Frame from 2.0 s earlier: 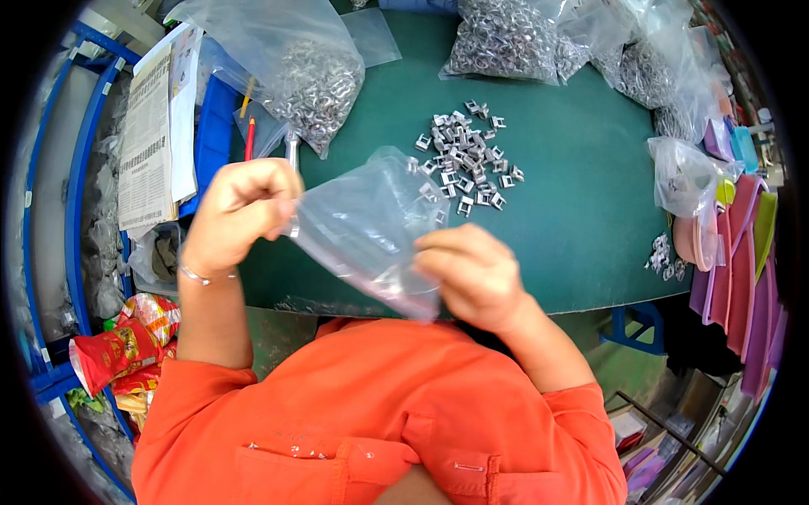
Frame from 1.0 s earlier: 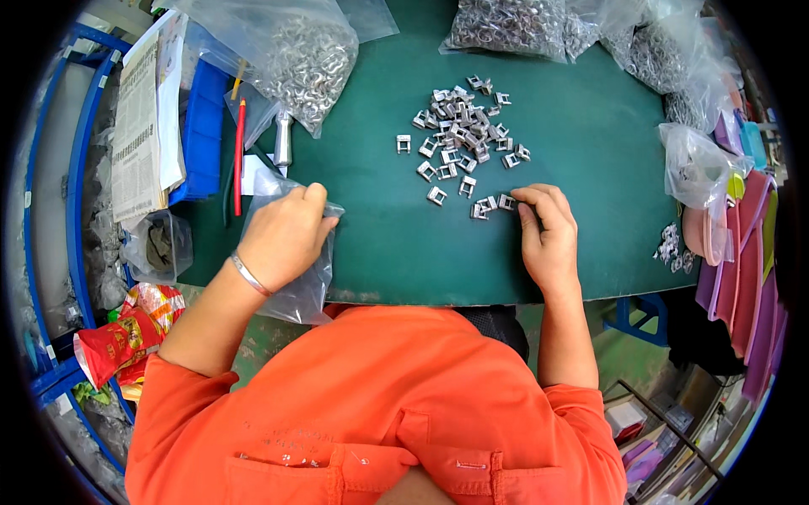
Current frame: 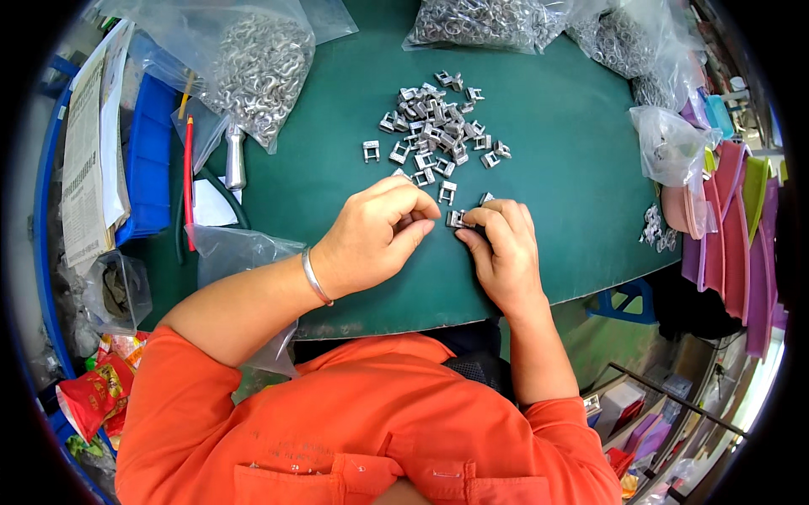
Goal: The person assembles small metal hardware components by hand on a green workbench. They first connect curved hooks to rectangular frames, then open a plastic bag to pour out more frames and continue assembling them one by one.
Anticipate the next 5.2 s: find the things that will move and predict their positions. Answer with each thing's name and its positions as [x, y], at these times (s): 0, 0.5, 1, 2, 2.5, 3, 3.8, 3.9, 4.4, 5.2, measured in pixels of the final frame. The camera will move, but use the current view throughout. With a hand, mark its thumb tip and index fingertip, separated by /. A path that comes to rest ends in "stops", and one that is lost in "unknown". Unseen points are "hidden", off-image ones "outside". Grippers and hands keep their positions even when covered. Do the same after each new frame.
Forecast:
small rectangular metal frame: [468, 220] [461, 235] [454, 254] [455, 248] [441, 247] [438, 243] [423, 279] stops
small rectangular metal frame: [455, 218] [455, 218] [455, 218] [455, 218] [455, 218] [455, 218] [455, 218] [455, 218] [433, 243] [429, 241]
left hand: [423, 225]/[434, 214] [442, 237]/[450, 242] [441, 255]/[447, 244] [440, 243]/[445, 238] [429, 232]/[437, 233] [424, 243]/[430, 233] [411, 257]/[421, 257] [411, 257]/[420, 254] [419, 249]/[427, 232] [420, 246]/[425, 217]
right hand: [465, 231]/[472, 219] [466, 246]/[486, 217] [448, 265]/[476, 238] [454, 259]/[463, 245] [444, 256]/[460, 245] [447, 251]/[450, 243] [443, 288]/[444, 279] [457, 267]/[461, 255] [442, 254]/[455, 233] [436, 258]/[441, 243]

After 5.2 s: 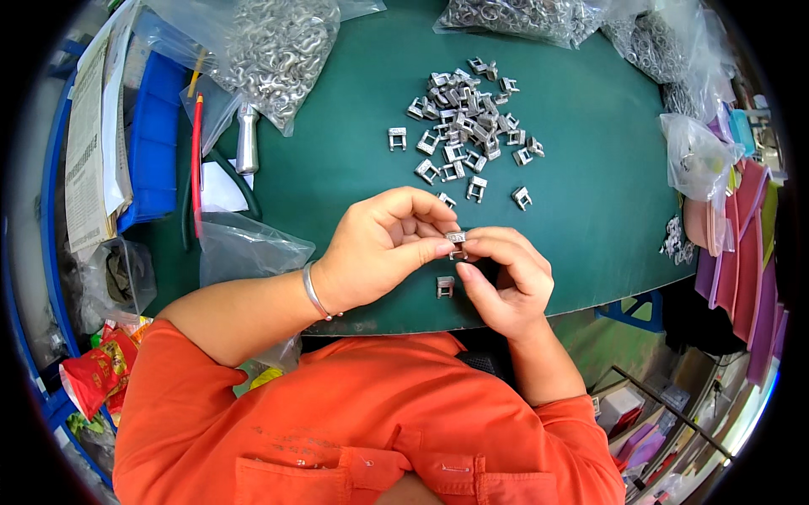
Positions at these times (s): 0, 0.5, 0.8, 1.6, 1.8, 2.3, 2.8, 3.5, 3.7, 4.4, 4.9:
small rectangular metal frame: [456, 242] [464, 241] [461, 248] [458, 269] stops
small rectangular metal frame: [522, 198] [522, 198] [522, 198] [457, 240] [456, 235] [456, 235] [457, 240] [442, 278] stops
small rectangular metal frame: [475, 188] [475, 188] [475, 188] [475, 188] [475, 188] [475, 188] [475, 188] [476, 202] [464, 225] [454, 233] [404, 298]
left hand: [445, 244]/[451, 214] [447, 254]/[453, 232] [445, 262]/[452, 252] [443, 244]/[450, 223] [442, 235]/[447, 221] [440, 218]/[448, 223] [445, 248]/[453, 208] [443, 250]/[446, 227] [448, 236]/[449, 211] [437, 240]/[445, 206] [416, 231]/[431, 213]
right hand: [460, 258]/[468, 244] [465, 253]/[477, 236] [467, 260]/[468, 252] [458, 246]/[467, 226] [455, 247]/[465, 226] [462, 245]/[466, 230] [462, 250]/[473, 227] [478, 209]/[488, 197] [472, 224]/[479, 216] [466, 243]/[469, 233] [459, 207]/[463, 198]

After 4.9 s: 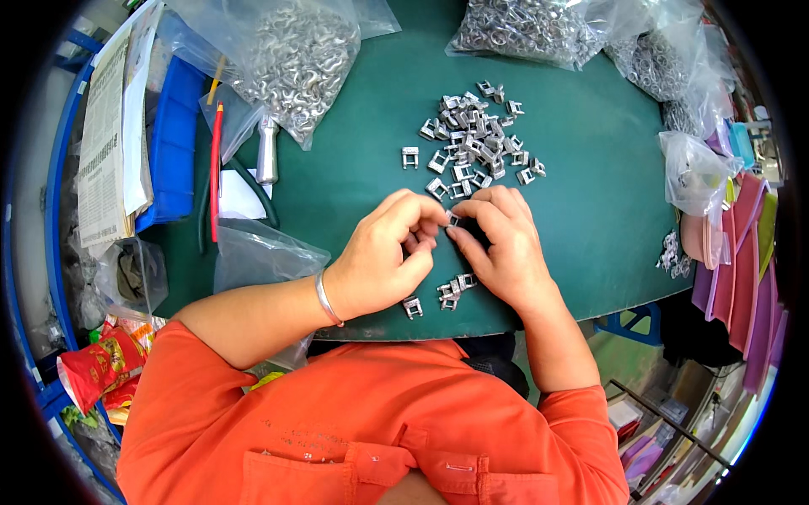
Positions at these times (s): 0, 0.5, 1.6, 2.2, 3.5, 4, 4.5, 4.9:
small rectangular metal frame: [451, 218] [461, 239] [461, 237] [456, 254] [445, 273] stops
small rectangular metal frame: [460, 189] [460, 189] [460, 189] [460, 189] [455, 228] [455, 227] [455, 229] [451, 220]
left hand: [425, 245]/[440, 229] [452, 252]/[453, 233] [445, 234]/[449, 225] [436, 265]/[444, 267] [445, 235]/[450, 223] [436, 217]/[448, 222] [440, 221]/[448, 220] [436, 226]/[438, 203]
right hand: [466, 224]/[470, 215] [468, 247]/[473, 240] [467, 248]/[472, 235] [482, 226]/[480, 221] [464, 234]/[466, 218] [473, 223]/[464, 213] [472, 229]/[468, 219] [465, 238]/[475, 219]

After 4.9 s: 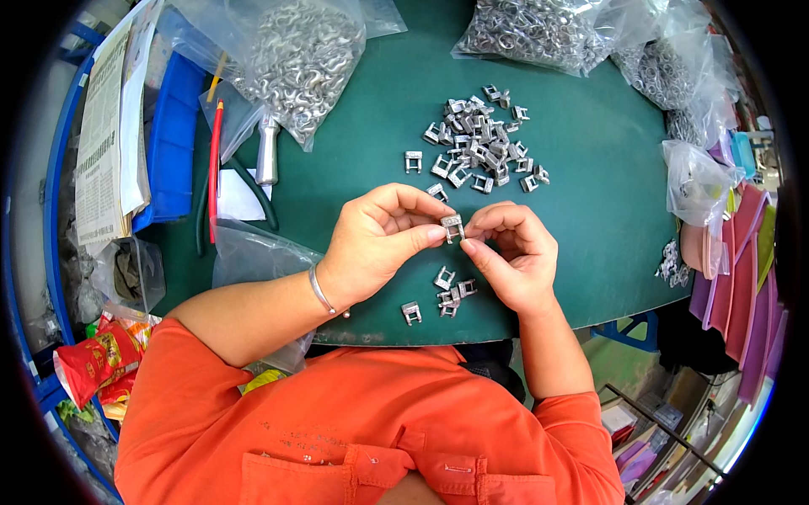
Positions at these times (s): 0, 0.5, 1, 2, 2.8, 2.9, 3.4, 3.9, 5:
small rectangular metal frame: [453, 227] [451, 246] [437, 260] stops
small rectangular metal frame: [437, 193] [437, 193] [446, 206] [450, 215] [447, 216] [447, 218] [450, 225] [407, 281] [407, 281]
small rectangular metal frame: [482, 183] [482, 183] [482, 183] [482, 183] [482, 183] [482, 183] [482, 183] [482, 183] [454, 231]
left hand: [437, 232]/[440, 209] [434, 252]/[444, 240] [431, 232]/[433, 203] [430, 225]/[434, 211] [438, 224]/[439, 208] [438, 226]/[439, 209] [441, 238]/[446, 213] [428, 247]/[441, 242] [443, 238]/[446, 216]
right hand: [466, 245]/[476, 226] [474, 232]/[477, 222] [452, 217]/[452, 192] [459, 220]/[462, 210] [472, 211]/[461, 194] [469, 213]/[460, 197] [460, 217]/[452, 209] [475, 247]/[471, 238] [460, 243]/[462, 217]

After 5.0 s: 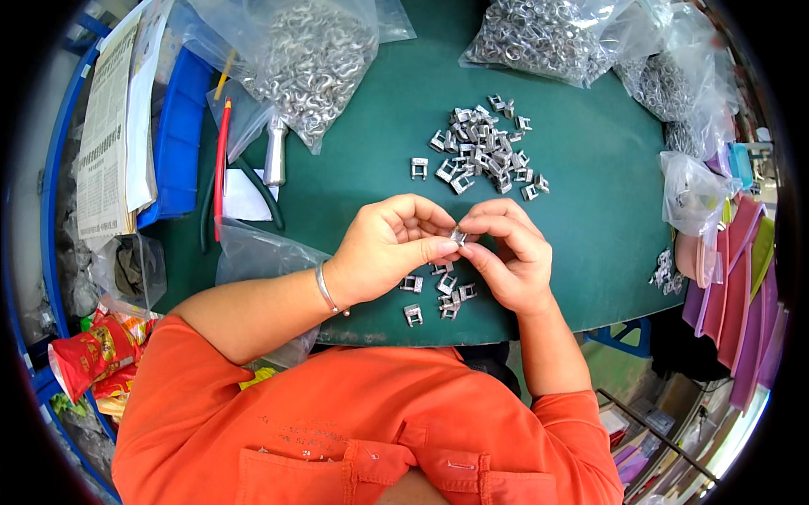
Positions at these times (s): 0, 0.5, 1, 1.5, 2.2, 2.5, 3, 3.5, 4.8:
small rectangular metal frame: [458, 237] [461, 235] [462, 242] [430, 298] [430, 298] [430, 298] [430, 298] [430, 298] hidden
small rectangular metal frame: [460, 183] [460, 183] [460, 183] [463, 193] [448, 220] [447, 227] hidden hidden hidden
small rectangular metal frame: [446, 170] [446, 170] [446, 170] [446, 170] [446, 170] [446, 170] [444, 172] [447, 216] hidden
small rectangular metal frame: [418, 168] [418, 168] [418, 168] [418, 168] [418, 168] [418, 168] [418, 168] [418, 168] [454, 213]
left hand: [446, 243]/[450, 222] [444, 240]/[449, 223] [445, 241]/[445, 226] [436, 219]/[438, 201] [438, 221]/[442, 205] [432, 233]/[438, 192] [418, 218]/[419, 171] [439, 224]/[444, 215] [441, 219]/[433, 199]
right hand: [462, 248]/[465, 224] [477, 244]/[486, 221] [467, 248]/[471, 237] [475, 199]/[470, 182] [460, 230]/[463, 213] [456, 234]/[455, 220] [452, 183]/[452, 168] [456, 227]/[460, 206] [455, 220]/[463, 199]

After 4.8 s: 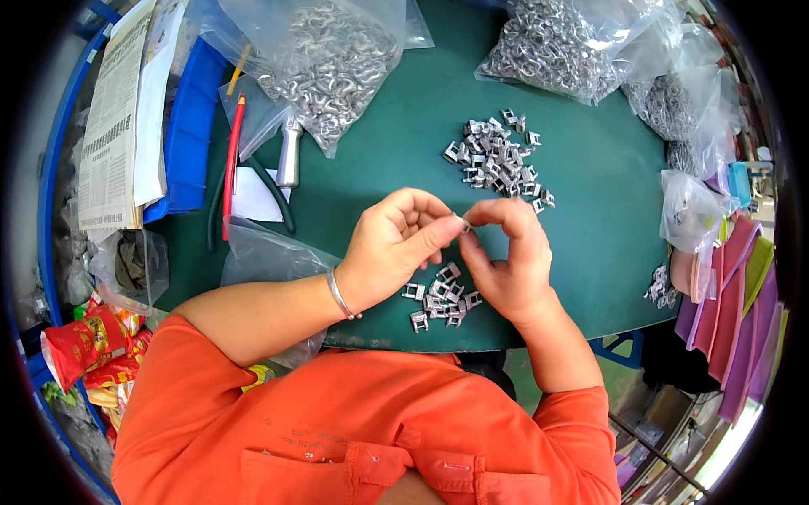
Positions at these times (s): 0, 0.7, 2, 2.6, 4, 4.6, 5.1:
small rectangular metal frame: [465, 225] [450, 275] hidden hidden hidden hidden hidden
small rectangular metal frame: [536, 206] [536, 206] [473, 256] hidden hidden hidden hidden
small rectangular metal frame: hidden hidden hidden hidden [485, 243] [473, 271] hidden
left hand: [452, 230]/[445, 210] [430, 252]/[452, 242] [455, 264]/[461, 246] [444, 265]/[460, 260] [449, 274]/[470, 265] [461, 260]/[465, 256] [458, 270]/[465, 251]
right hand: [465, 231]/[476, 212] [472, 292]/[473, 280] [485, 264]/[504, 252] [542, 215]/[548, 204] [486, 251]/[498, 233] [468, 277]/[484, 267] [484, 241]/[507, 234]

